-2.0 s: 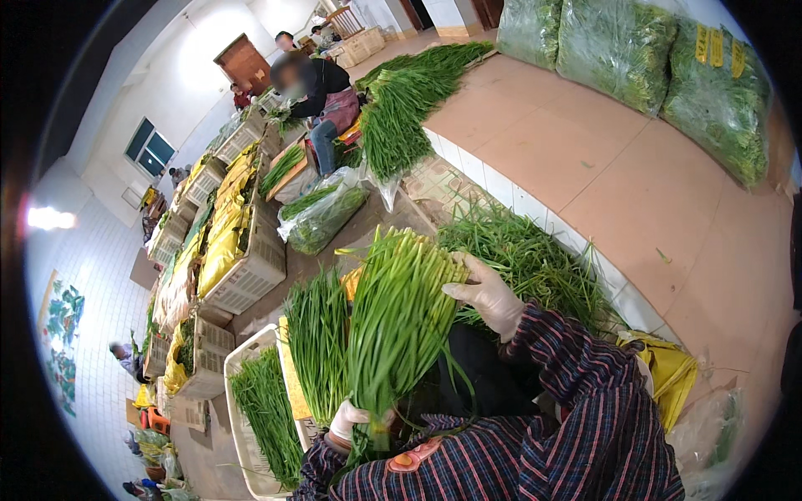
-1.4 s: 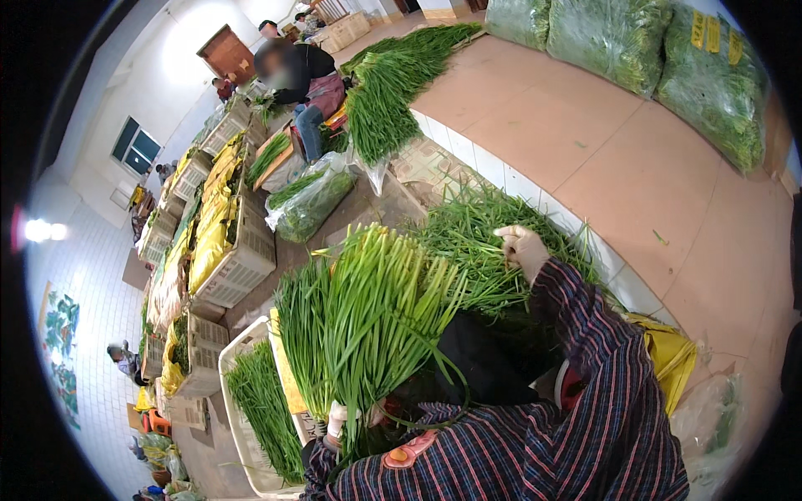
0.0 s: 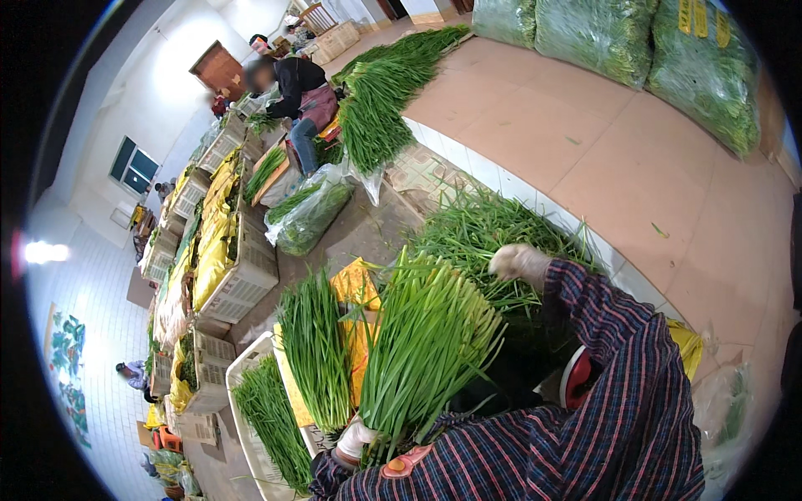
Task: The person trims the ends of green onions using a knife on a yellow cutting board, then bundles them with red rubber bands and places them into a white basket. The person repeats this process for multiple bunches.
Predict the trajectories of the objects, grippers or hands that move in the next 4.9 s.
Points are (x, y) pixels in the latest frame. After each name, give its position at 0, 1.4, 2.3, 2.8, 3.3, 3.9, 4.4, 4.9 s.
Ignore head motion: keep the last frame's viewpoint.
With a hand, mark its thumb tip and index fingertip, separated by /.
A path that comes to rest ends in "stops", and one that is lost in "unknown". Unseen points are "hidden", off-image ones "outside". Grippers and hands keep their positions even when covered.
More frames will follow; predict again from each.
bunch of green onions: (420, 344) (431, 327) (424, 318) (409, 298) (411, 294) (395, 287) (394, 290) (382, 288)
left hand: (381, 428)/(398, 408) (403, 411)/(399, 360) (385, 385)/(392, 335) (376, 373)/(383, 327) (362, 362)/(383, 318) (349, 360)/(357, 311) (346, 362)/(356, 308) (333, 366)/(346, 316)
right hand: (495, 268)/(491, 270) (460, 240)/(451, 239) (511, 231)/(522, 225) (446, 287)/(457, 256) (472, 241)/(473, 239) (461, 293)/(461, 273) (456, 309)/(451, 285) (483, 254)/(493, 224)

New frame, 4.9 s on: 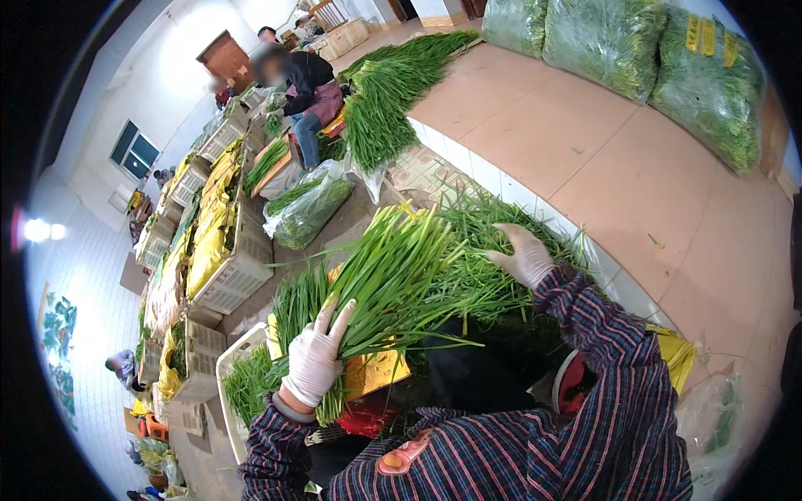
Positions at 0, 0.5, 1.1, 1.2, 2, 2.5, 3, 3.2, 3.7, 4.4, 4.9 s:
bunch of green onions: (388, 278) (393, 291) (392, 294) (395, 294) (397, 286) (402, 291) (411, 300) (411, 301) (414, 315) stops
left hand: (333, 353)/(351, 303) (335, 348)/(348, 304) (335, 346)/(353, 304) (337, 346)/(354, 304) (353, 345)/(353, 294) (336, 339)/(363, 304) (342, 344)/(375, 316) (342, 341)/(377, 314) (345, 350)/(383, 331) stops
right hand: (489, 253)/(501, 225) (461, 269)/(453, 255) (466, 345)/(464, 342) (474, 323)/(470, 322) (450, 295)/(444, 295) (473, 261)/(490, 214) (526, 238)/(532, 237) (474, 270)/(475, 259) (464, 291)/(463, 284) (518, 251)/(530, 248) (445, 289)/(438, 272)

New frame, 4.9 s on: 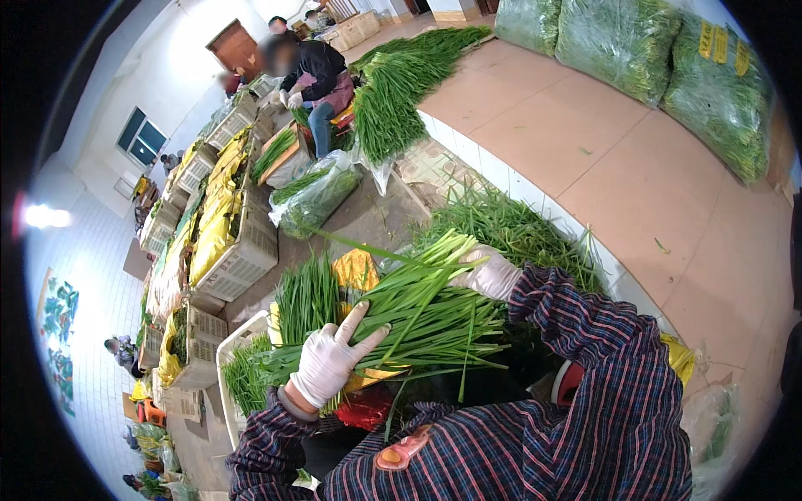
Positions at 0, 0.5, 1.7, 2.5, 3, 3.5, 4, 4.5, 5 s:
bunch of green onions: (416, 308) (422, 319) (418, 334) (413, 336) (414, 332) (421, 336) (419, 326) stops
left hand: (348, 347)/(386, 329) (351, 354)/(389, 338) (347, 361)/(383, 344) (352, 362)/(388, 342) (349, 369)/(376, 343) (354, 368)/(387, 340) (364, 370)/(379, 334) (364, 376)/(384, 339) (369, 373)/(375, 333)
right hand: (446, 286)/(440, 268) (455, 303)/(447, 287) (445, 304)/(441, 292) (464, 321)/(455, 306) (507, 271)/(516, 255) (464, 294)/(461, 291) (524, 261)/(531, 248) (477, 308)/(458, 279) (469, 297)/(453, 285)

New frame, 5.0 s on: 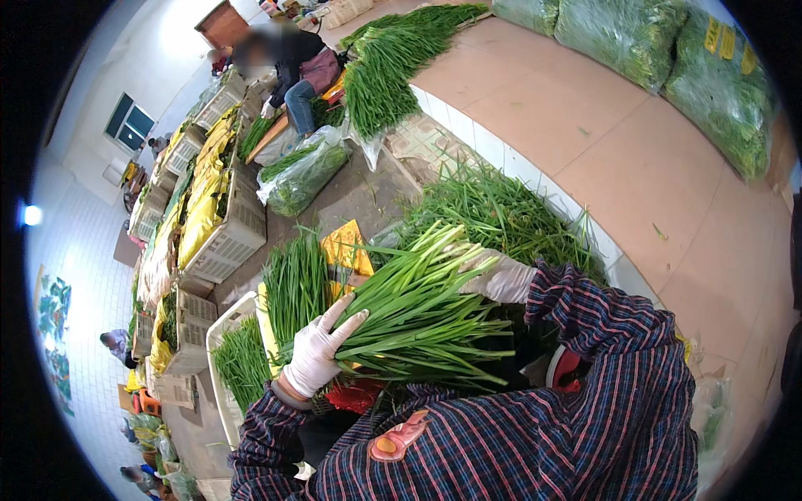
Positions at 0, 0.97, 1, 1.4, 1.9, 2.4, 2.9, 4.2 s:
bunch of green onions: (411, 308) (411, 295) (411, 296) (407, 283) (412, 280) (396, 236) (424, 312) (388, 306)
left hand: (361, 354)/(367, 312) (356, 351)/(358, 309) (353, 350)/(356, 308) (338, 335)/(346, 299) (344, 328)/(343, 287) (355, 313)/(368, 305) (393, 375)/(404, 367) (385, 399)/(390, 374)
right hand: (466, 275)/(448, 262) (456, 293)/(447, 254) (453, 296)/(445, 255) (466, 264)/(450, 243) (486, 243)/(472, 234) (528, 200)/(517, 209) (497, 319)/(493, 309) (476, 256)/(477, 212)

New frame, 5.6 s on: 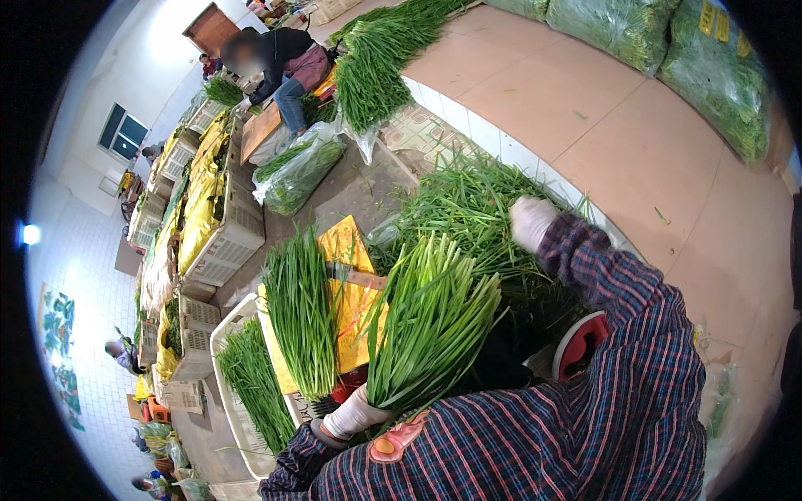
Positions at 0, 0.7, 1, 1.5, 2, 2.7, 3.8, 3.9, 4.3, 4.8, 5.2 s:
right hand: (520, 228)/(524, 220) (507, 210)/(511, 208) (443, 244)/(464, 233) (484, 218)/(490, 202) (480, 288)/(482, 288) (483, 317)/(468, 312) (478, 326)/(474, 316) (478, 321)/(476, 313) (509, 261)/(522, 235) (494, 267)/(495, 258) (501, 224)/(500, 219)

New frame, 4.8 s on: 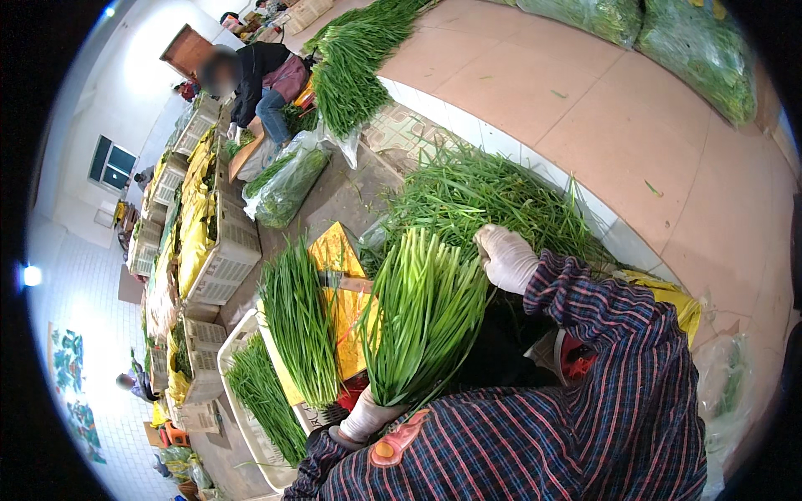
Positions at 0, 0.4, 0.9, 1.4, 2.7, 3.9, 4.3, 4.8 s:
bunch of green onions: (421, 319) (413, 326) (411, 330) (412, 333) (403, 334) (377, 319) stops
left hand: (410, 405)/(407, 380) (407, 406)/(403, 381) (404, 415)/(407, 392) (400, 414)/(404, 389) (387, 418)/(388, 394) (365, 404)/(368, 395) (370, 407)/(372, 403) (376, 406)/(376, 402)
right hand: (483, 258)/(483, 249) (485, 215)/(484, 210) (432, 287)/(439, 269) (499, 210)/(504, 198) (481, 259)/(479, 245) (439, 293)/(438, 287) (503, 232)/(508, 211) (436, 291)/(438, 275)

